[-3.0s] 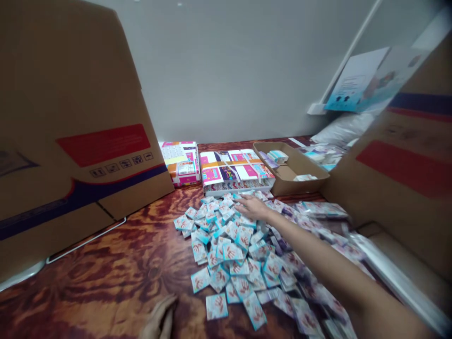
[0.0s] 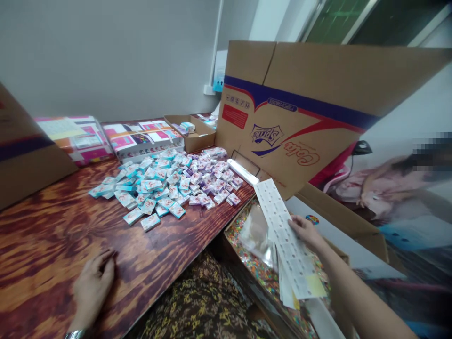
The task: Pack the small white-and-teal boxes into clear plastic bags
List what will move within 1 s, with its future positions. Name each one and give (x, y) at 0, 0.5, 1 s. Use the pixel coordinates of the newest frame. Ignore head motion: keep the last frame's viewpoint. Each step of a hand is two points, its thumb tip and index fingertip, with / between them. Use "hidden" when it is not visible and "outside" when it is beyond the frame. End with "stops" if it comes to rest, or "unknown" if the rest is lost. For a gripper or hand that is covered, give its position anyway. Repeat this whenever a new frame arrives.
long white label sheet with yellow corner: hidden (130, 240) outside
left hand: (113, 258)/(114, 254) (97, 275)/(106, 254) outside

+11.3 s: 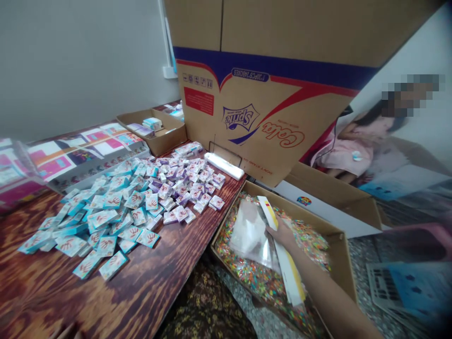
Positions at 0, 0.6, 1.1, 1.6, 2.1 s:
stack of long white sheets with yellow stripe: (281, 250) (267, 236) (267, 236) (267, 236) hidden
clear plastic bag: (250, 234) (252, 231) (247, 239) (91, 318) outside
right hand: (268, 225)/(276, 214) (247, 235)/(244, 228) (248, 223)/(239, 211) outside outside

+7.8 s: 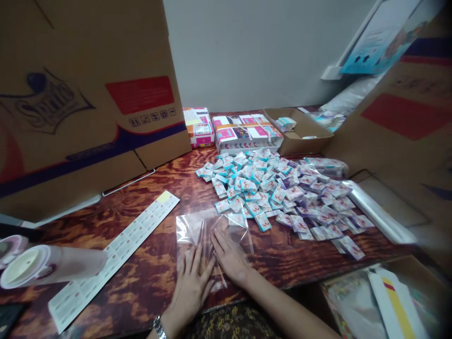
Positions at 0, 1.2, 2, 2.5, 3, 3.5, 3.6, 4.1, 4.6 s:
clear plastic bag: (213, 247) (202, 263) (202, 264) (202, 264) (202, 264) (202, 264) (202, 264) (198, 264) (208, 255)
small white-and-teal box: hidden (264, 222) (232, 223) (240, 230) (249, 238) (250, 238) (251, 237) (255, 237) (220, 256)
left hand: (211, 277)/(216, 257) (194, 276)/(186, 256) (193, 277)/(184, 257) (193, 277)/(184, 257) (194, 276)/(185, 257) (194, 277)/(184, 258) (194, 277)/(184, 258) (190, 277)/(185, 257) (190, 286)/(195, 258)
right hand: (218, 249)/(210, 236) (269, 226)/(273, 215) (238, 227)/(227, 217) (250, 211)/(251, 195) (250, 246)/(247, 218) (254, 247)/(249, 232) (255, 247)/(250, 232) (259, 250)/(257, 231) (228, 265)/(214, 250)

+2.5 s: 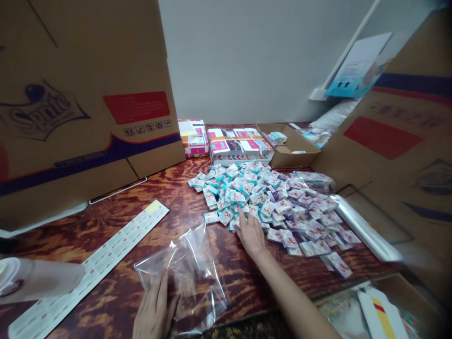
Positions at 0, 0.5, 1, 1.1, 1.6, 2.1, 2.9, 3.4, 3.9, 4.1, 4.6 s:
clear plastic bag: (184, 279) (184, 279) (184, 279) (184, 279) (182, 280) (193, 270) (196, 269) (201, 274) (198, 276) (194, 277) (194, 277)
small white-and-teal box: (228, 243) (237, 252) (237, 252) (239, 252) (242, 251) (205, 272) (213, 245) (213, 238) stops
left hand: (176, 294)/(168, 272) (176, 293)/(168, 272) (176, 295)/(167, 273) (177, 295)/(168, 272) (172, 294)/(168, 272) (171, 304)/(180, 274) (189, 325)/(205, 275) (193, 323)/(211, 273) (188, 321)/(206, 275) (182, 302)/(201, 272) (175, 297)/(189, 268)
right hand: (240, 223)/(241, 207) (238, 261)/(235, 231) (242, 263)/(237, 246) (243, 262)/(238, 246) (246, 265)/(244, 246) (213, 282)/(200, 265) (224, 273)/(213, 254) (208, 260)/(202, 245) (205, 264)/(199, 247) (245, 267)/(237, 257) (287, 256)/(295, 241)

